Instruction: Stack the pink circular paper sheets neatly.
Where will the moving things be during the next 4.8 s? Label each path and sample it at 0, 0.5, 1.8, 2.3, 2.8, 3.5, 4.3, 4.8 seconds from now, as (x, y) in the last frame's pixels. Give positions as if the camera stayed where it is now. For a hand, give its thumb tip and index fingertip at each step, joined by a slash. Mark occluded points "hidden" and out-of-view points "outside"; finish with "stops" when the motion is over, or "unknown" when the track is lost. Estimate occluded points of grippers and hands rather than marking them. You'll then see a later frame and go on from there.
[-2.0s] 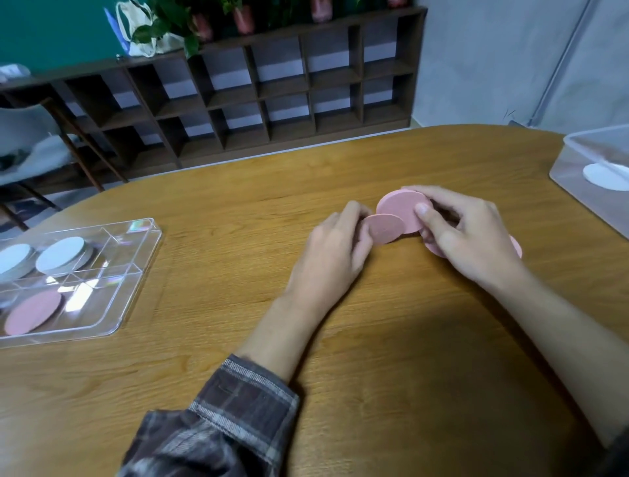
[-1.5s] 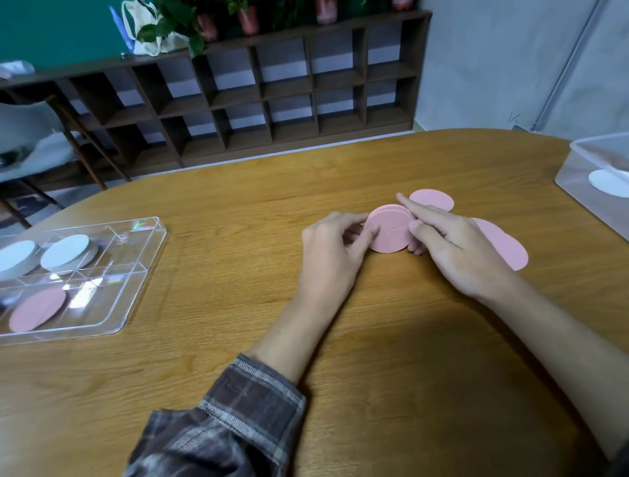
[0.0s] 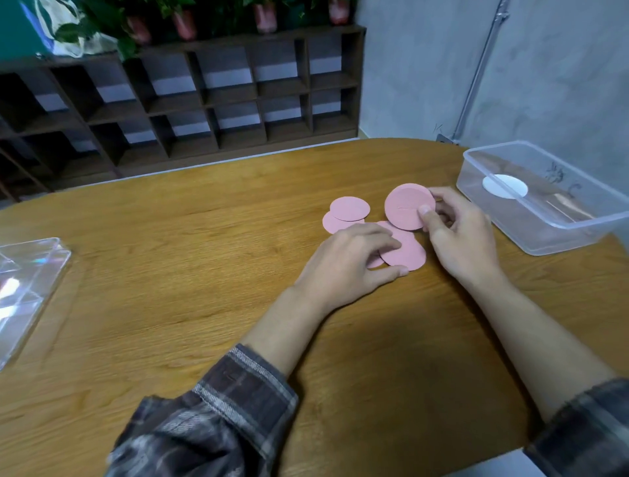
stack of pink paper circles: (410, 207) (391, 215) (380, 221) (369, 224) (350, 235) (366, 229) (338, 236) (322, 241)
pink paper circle: (405, 254) (371, 246) hidden hidden hidden hidden hidden hidden
pink paper circle: hidden hidden (357, 258) (351, 246) (349, 240) hidden hidden hidden
pink paper circle: hidden hidden hidden (339, 272) (339, 272) (330, 271) (312, 249) (320, 247)
left hand: (406, 271)/(395, 245) (367, 251)/(361, 260) (356, 271)/(346, 255) (329, 250)/(337, 245) (336, 237)/(324, 225) (338, 289)/(326, 260) (298, 235)/(299, 236) (304, 234)/(292, 240)
right hand: (423, 208)/(417, 195) (405, 215)/(396, 195) (395, 221)/(385, 196) (385, 225)/(373, 199) (362, 236)/(352, 211) (380, 227)/(374, 201) (355, 231)/(337, 208) (334, 236)/(329, 207)

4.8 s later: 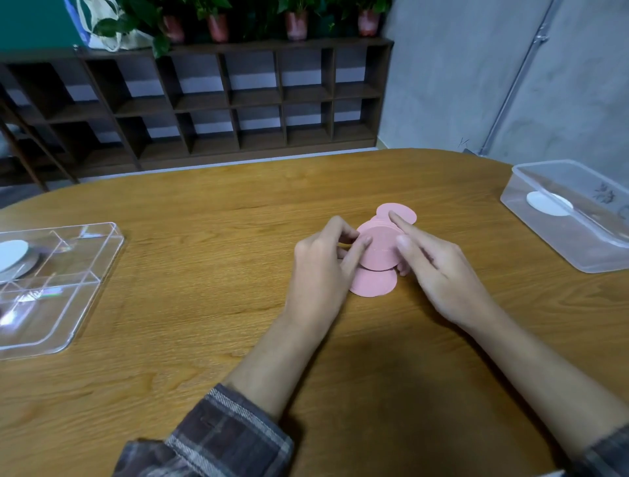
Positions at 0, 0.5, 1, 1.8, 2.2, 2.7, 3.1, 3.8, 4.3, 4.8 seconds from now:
stack of pink paper circles: (382, 243) (399, 241) (386, 227) (368, 238) (364, 242) (388, 230) (382, 234) (368, 242) (387, 232) (387, 233)
pink paper circle: (374, 282) (370, 275) (375, 275) (365, 246) (365, 247) hidden hidden hidden hidden hidden
pink paper circle: hidden hidden hidden (364, 283) (364, 283) (370, 277) (364, 254) (368, 248) hidden hidden
pink paper circle: hidden hidden hidden hidden hidden hidden (373, 279) (373, 279) (373, 277) (373, 252)
left hand: (365, 236)/(352, 240) (391, 293)/(372, 252) (372, 273)/(367, 277) (353, 241)/(340, 222) (354, 241)/(346, 230) (385, 299)/(367, 267) (359, 246)/(353, 252) (353, 241)/(345, 227) (380, 268)/(361, 235) (371, 248)/(365, 250)
right hand: (397, 239)/(389, 211) (411, 242)/(403, 224) (400, 229)/(392, 212) (393, 238)/(375, 212) (377, 246)/(375, 211) (404, 233)/(391, 212) (398, 236)/(389, 205) (390, 236)/(379, 210) (402, 233)/(392, 212) (402, 235)/(388, 213)

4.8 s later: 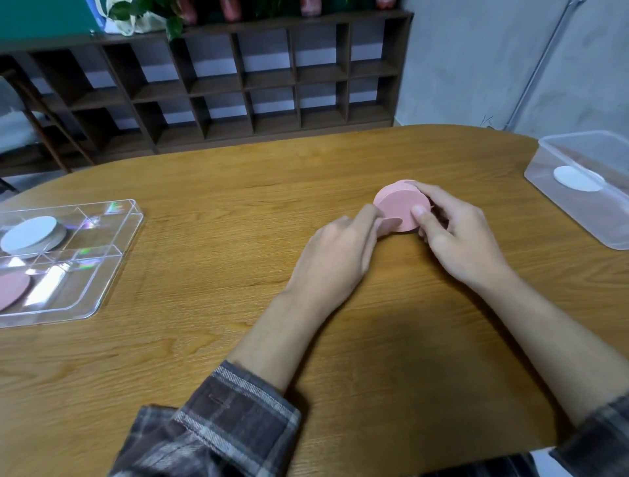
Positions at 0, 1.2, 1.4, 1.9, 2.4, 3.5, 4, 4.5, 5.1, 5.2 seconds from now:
stack of pink paper circles: (402, 208) (387, 221) (391, 224) (468, 200) (467, 197) (436, 204) (422, 209) (448, 200) (442, 199) (443, 199)
pink paper circle: (413, 189) (413, 189) (413, 189) (413, 189) (418, 190) (418, 214) (421, 214) hidden hidden hidden
pink paper circle: hidden hidden hidden (441, 198) (441, 198) (441, 198) (429, 200) (419, 202) (430, 203) (431, 203)
left hand: (385, 220)/(379, 224) (361, 223)/(358, 194) (363, 223)/(363, 201) (383, 229)/(384, 214) (423, 216)/(415, 189) (402, 215)/(400, 200) (407, 211)/(397, 186) (412, 228)/(398, 202) (395, 198)/(384, 212) (393, 199)/(387, 209)
right hand: (417, 210)/(403, 187) (396, 222)/(391, 197) (400, 226)/(392, 206) (478, 202)/(474, 187) (479, 198)/(477, 186) (449, 205)/(433, 180) (431, 212)/(435, 174) (459, 203)/(457, 186) (453, 203)/(450, 175) (451, 203)/(454, 166)

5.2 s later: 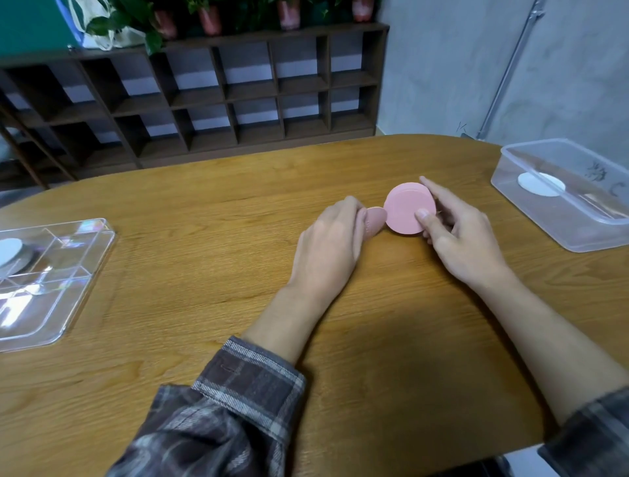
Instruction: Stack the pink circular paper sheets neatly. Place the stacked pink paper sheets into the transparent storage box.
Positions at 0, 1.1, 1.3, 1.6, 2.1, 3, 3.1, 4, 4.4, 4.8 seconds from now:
stack of pink paper circles: (410, 208) (383, 222) (384, 223) (383, 228) (327, 266) (14, 286) outside outside outside outside
pink paper circle: (372, 222) (383, 234) hidden hidden hidden hidden hidden hidden hidden hidden
left hand: (359, 211)/(356, 221) (370, 222)/(358, 203) (370, 225)/(356, 201) (365, 234)/(364, 218) (304, 274)/(299, 268) outside outside outside outside (211, 256)/(205, 218)
right hand: (418, 212)/(419, 177) (401, 232)/(400, 187) (390, 234)/(404, 187) (401, 233)/(392, 212) (338, 270)/(334, 255) outside outside outside (40, 261)/(37, 238) (250, 235)/(247, 211)

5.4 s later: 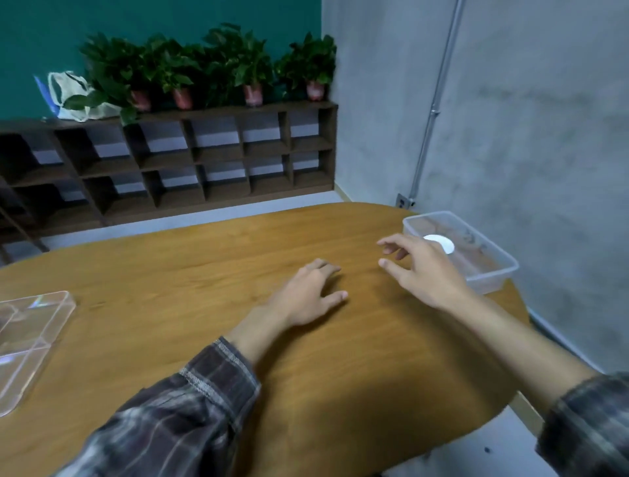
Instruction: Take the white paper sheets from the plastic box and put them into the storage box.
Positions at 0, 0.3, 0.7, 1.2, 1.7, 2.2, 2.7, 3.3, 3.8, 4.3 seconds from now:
white paper circle: (439, 245) (439, 245) (439, 245) (432, 244) (430, 249) (439, 242) (383, 226) (162, 290) outside outside
white paper circle: hidden hidden hidden hidden hidden (445, 233) (398, 208) (181, 272) (21, 312) outside
left hand: (346, 292)/(337, 266) (392, 278)/(379, 252) (402, 278)/(388, 250) (402, 278)/(388, 250) (403, 276)/(388, 248) (396, 269)/(389, 252) (382, 223)/(383, 213) (158, 271)/(168, 267) outside outside
right hand: (381, 264)/(378, 248) (436, 243)/(428, 232) (439, 254)/(435, 237) (426, 252)/(434, 242) (425, 257)/(435, 255) (449, 237)/(441, 235) (400, 215)/(393, 207) (190, 265)/(184, 261) (38, 299)/(34, 298) outside

